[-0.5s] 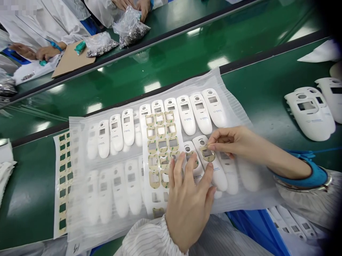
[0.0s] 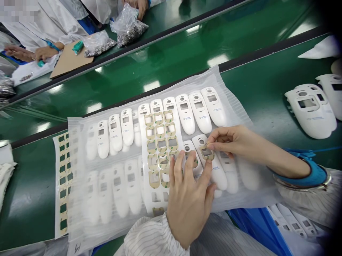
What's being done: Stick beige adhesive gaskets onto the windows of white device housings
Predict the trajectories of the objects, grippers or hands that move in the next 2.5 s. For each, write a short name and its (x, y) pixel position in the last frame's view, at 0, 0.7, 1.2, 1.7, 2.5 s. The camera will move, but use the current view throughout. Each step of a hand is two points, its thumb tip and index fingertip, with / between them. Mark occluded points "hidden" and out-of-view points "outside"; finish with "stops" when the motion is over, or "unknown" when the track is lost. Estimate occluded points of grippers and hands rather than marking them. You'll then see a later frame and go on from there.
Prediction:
right hand: (205, 149)/(208, 148) (204, 147)/(209, 149) (205, 146)/(209, 149) (212, 146)/(210, 147) (218, 152)/(209, 145)

